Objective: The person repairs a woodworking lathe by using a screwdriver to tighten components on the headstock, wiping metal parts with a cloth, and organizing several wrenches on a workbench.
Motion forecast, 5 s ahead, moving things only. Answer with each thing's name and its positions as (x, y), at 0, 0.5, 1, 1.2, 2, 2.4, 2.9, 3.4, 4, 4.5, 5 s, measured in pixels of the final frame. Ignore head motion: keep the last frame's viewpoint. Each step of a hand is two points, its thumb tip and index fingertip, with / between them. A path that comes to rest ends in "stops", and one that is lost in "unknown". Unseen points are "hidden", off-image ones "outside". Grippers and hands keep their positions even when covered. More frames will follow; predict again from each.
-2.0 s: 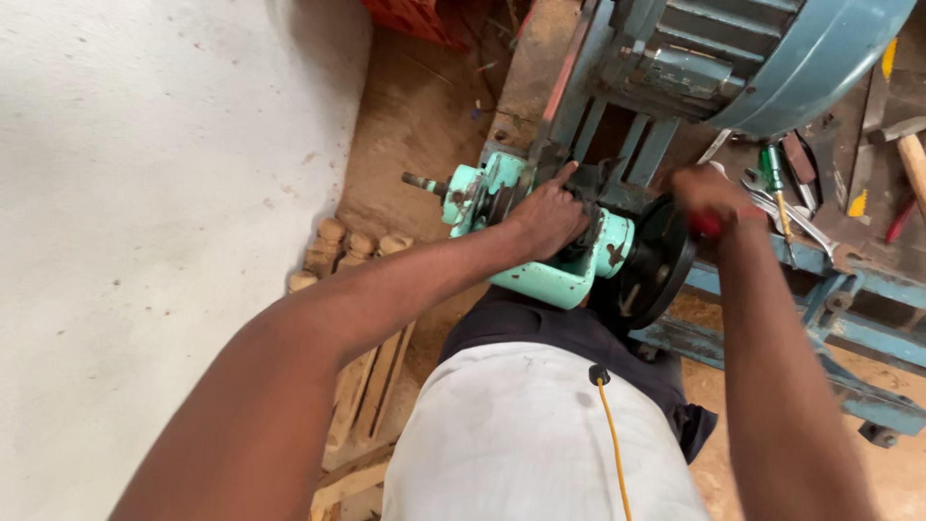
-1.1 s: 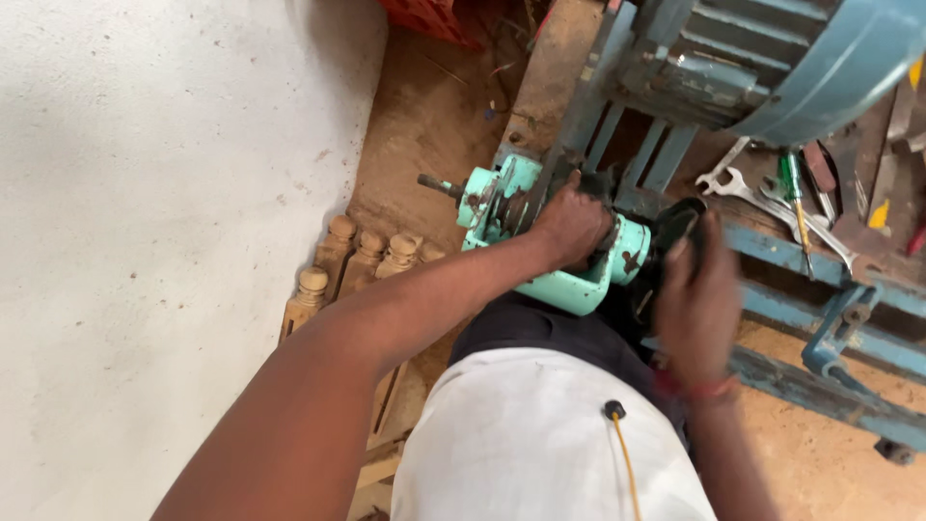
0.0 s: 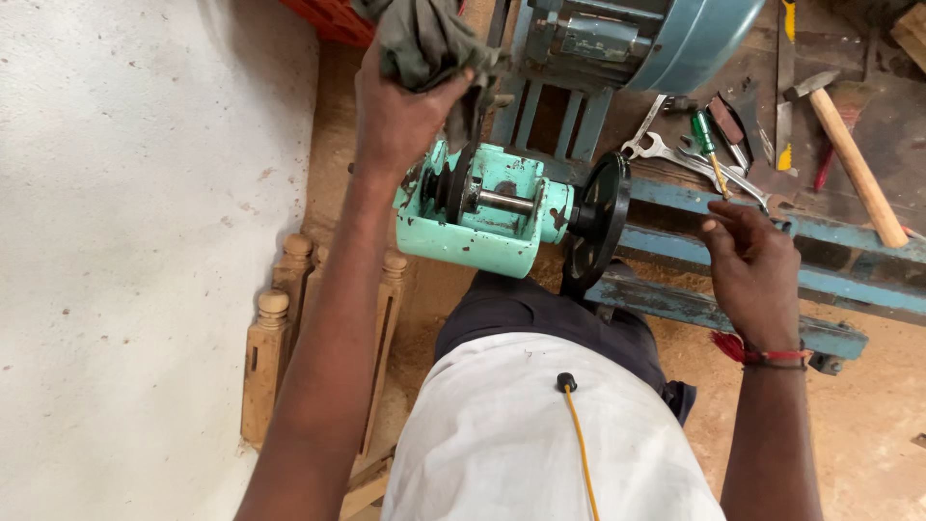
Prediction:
dark grey cloth rag: (431, 46) (681, 86) (604, 151) (570, 205) (732, 90) stops
green-handled screwdriver with yellow shaft: (708, 148) (708, 148) (708, 148) (708, 148) (729, 161) (750, 128) (858, 178) (696, 153) (657, 185) (629, 222) (638, 132)
left hand: (477, 61)/(446, 10) (642, 93)/(702, 68) (501, 131)/(493, 95) (535, 131)/(526, 87) (691, 142)/(674, 130) (707, 141)/(696, 134) (709, 183)/(715, 182) (575, 169)/(587, 162) (535, 162)/(547, 155) (531, 165)/(543, 156) (529, 167)/(543, 159)
right hand: (711, 224)/(713, 208) (738, 95)/(725, 74) (582, 208)/(577, 175) (596, 228)/(593, 205) (725, 182)/(737, 182) (745, 153)/(734, 162) (841, 171)/(816, 171) (647, 170)/(650, 154) (618, 191)/(644, 178) (591, 219)/(607, 212) (610, 151)/(625, 135)

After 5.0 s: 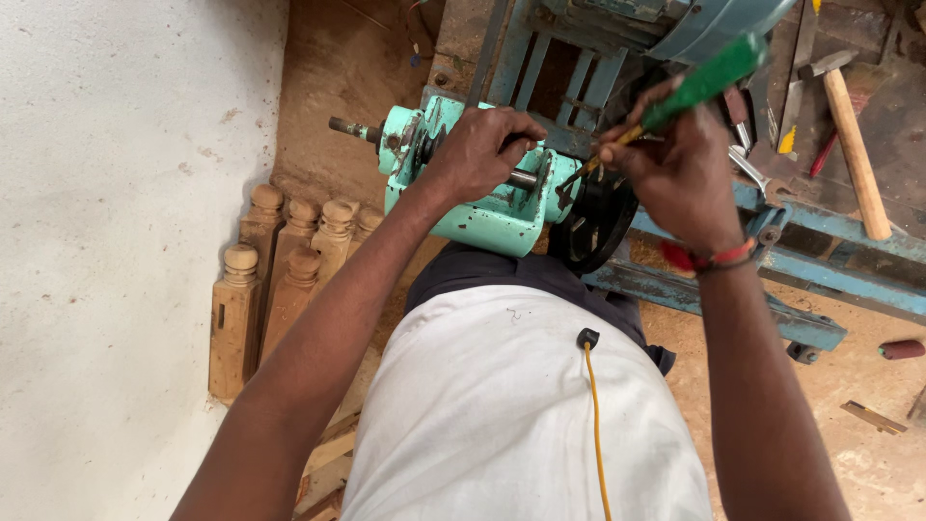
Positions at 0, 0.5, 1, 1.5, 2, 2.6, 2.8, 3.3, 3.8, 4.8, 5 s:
green-handled screwdriver with yellow shaft: (654, 119) (657, 99) (731, 62) (730, 145) (700, 191) (653, 232) (646, 233) (637, 232) (608, 140) (734, 49) (781, 54)
left hand: (523, 143)/(539, 135) (531, 147)/(549, 145) (522, 109)/(548, 105) (575, 181)/(577, 157) (526, 138)/(548, 113) (527, 145)/(545, 125) (524, 146)/(541, 128) (524, 145)/(542, 129) (523, 141)/(541, 127) (595, 158)/(574, 164) (600, 139)/(566, 161)
right hand: (617, 136)/(637, 119) (614, 127)/(639, 98) (669, 89)/(703, 61) (664, 146)/(700, 135) (647, 186)/(682, 174) (611, 215)/(634, 214) (609, 219)/(632, 219) (604, 215)/(617, 220) (588, 154)/(602, 96) (670, 84)/(706, 45) (703, 73)/(754, 52)

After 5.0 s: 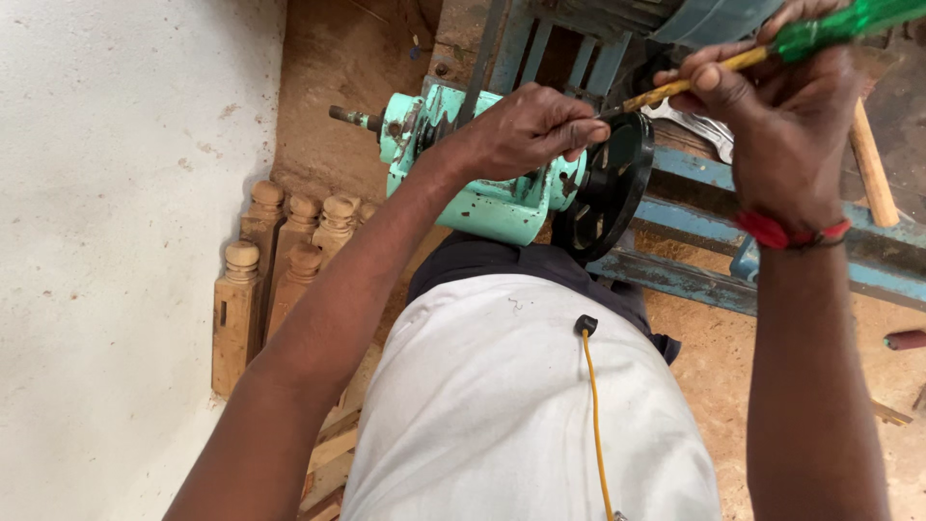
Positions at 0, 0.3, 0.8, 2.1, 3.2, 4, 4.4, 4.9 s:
green-handled screwdriver with yellow shaft: (781, 46) (769, 116) (657, 159) (752, 113) (641, 156) (725, 153) (761, 116) (511, 75)
left hand: (602, 134)/(568, 157) (546, 134)/(544, 139) (538, 144)/(545, 138) (553, 117)/(538, 140) (549, 121)/(525, 137) (577, 144)/(569, 161) (498, 85)/(503, 105) (348, 67)/(383, 59)
right hand: (705, 65)/(755, 44) (720, 115)/(761, 93) (629, 158)/(644, 137) (694, 111)/(729, 96) (596, 158)/(614, 149) (669, 134)/(701, 139) (717, 96)/(756, 90) (467, 86)/(502, 71)

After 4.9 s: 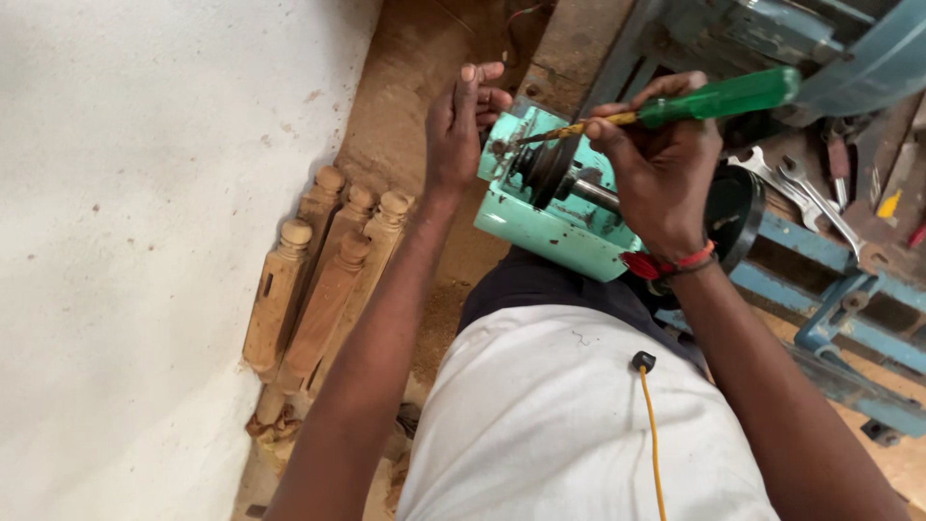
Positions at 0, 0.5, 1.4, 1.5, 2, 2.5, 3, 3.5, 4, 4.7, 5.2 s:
green-handled screwdriver with yellow shaft: (648, 113) (569, 130) (552, 167) (550, 158) (553, 70) (607, 37) (650, 18) (698, 24) (654, 58) (596, 114) (597, 86)
left hand: (470, 75)/(500, 71) (436, 85)/(481, 71) (438, 83)/(484, 70) (438, 83)/(486, 69) (435, 84)/(480, 70) (434, 78)/(493, 73) (507, 86)/(511, 117) (493, 106)/(499, 116) (446, 130)/(454, 147) (432, 106)/(467, 108) (418, 106)/(461, 102)
right hand: (599, 116)/(640, 108) (534, 129)/(557, 111) (516, 160)/(528, 145) (515, 150)/(530, 141) (519, 91)/(538, 70) (570, 46)/(583, 31) (591, 34)/(629, 17) (638, 28)/(685, 12) (605, 54)/(638, 40) (546, 111)/(576, 108) (554, 89)/(590, 67)

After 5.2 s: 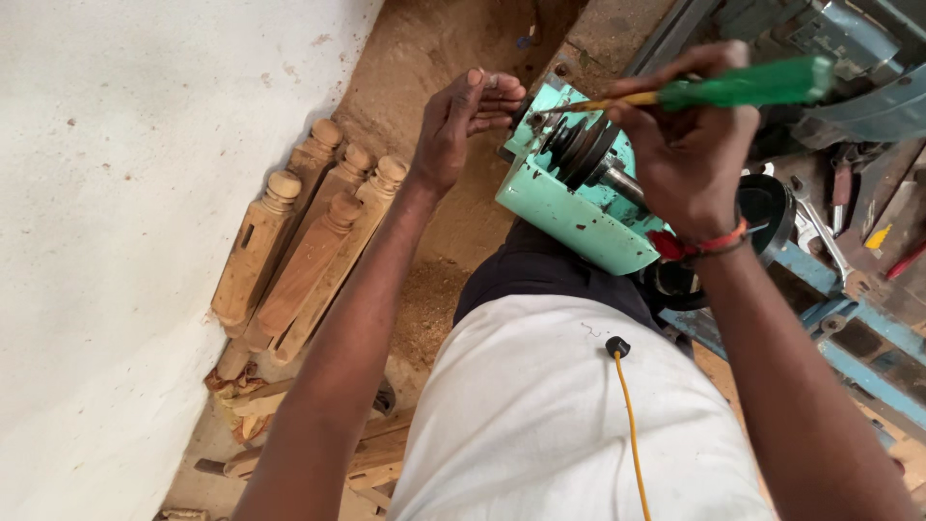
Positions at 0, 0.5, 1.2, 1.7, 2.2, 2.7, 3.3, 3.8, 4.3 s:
dark grey cloth rag: hidden hidden hidden hidden hidden (851, 186) (851, 186) (876, 198) outside
green-handled screwdriver with yellow shaft: (673, 95) (603, 93) (513, 51) (732, 119) outside outside outside outside outside
left hand: (468, 78)/(510, 83) (467, 84)/(509, 88) (467, 90)/(505, 83) (442, 83)/(491, 76) (604, 49)/(668, 63) outside (914, 223)/(869, 213) (897, 211)/(859, 193) outside
right hand: (626, 89)/(671, 74) (570, 107)/(587, 87) (533, 69)/(548, 66) unknown

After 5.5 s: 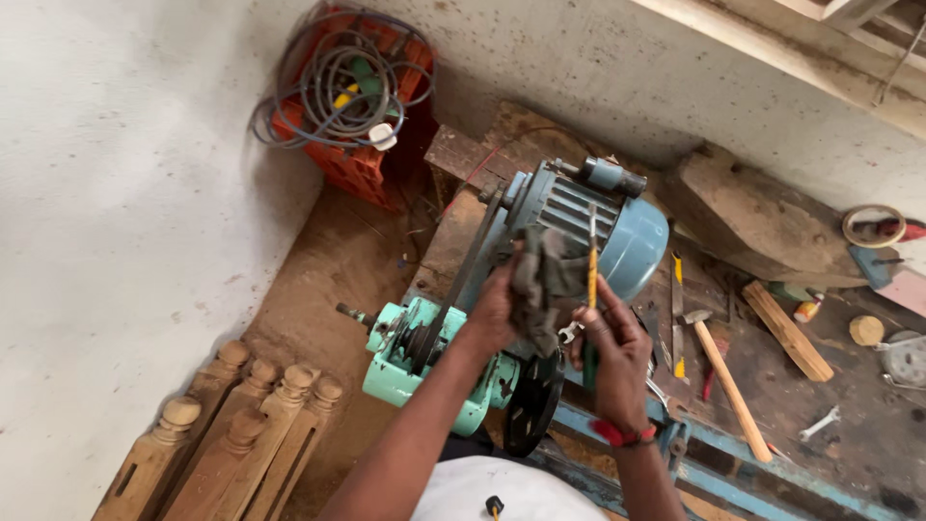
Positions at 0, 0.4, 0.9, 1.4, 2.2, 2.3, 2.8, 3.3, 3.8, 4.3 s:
dark grey cloth rag: (546, 285) (511, 267) (541, 261) (559, 267) (529, 269) (530, 264) (541, 242) (498, 245) (560, 250) (573, 256)
green-handled screwdriver with yellow shaft: (592, 311) (597, 281) (709, 289) (616, 313) (551, 346) (553, 342) (558, 311) (563, 365) (571, 348) (639, 349)
left hand: (517, 249)/(548, 255) (453, 232)/(502, 231) (495, 233)/(524, 235) (518, 230)/(562, 234) (502, 214)/(527, 223) (496, 204)/(520, 211) (502, 202)/(539, 209) (479, 191)/(510, 215) (546, 203)/(562, 212) (545, 222)/(586, 233)
right hand: (585, 318)/(596, 282) (607, 283)/(602, 256) (704, 295)/(719, 266) (621, 336)/(629, 300) (560, 343)/(541, 310) (576, 341)/(543, 313) (570, 374)/(566, 324) (596, 367)/(562, 342) (554, 344)/(567, 298) (581, 368)/(613, 314)

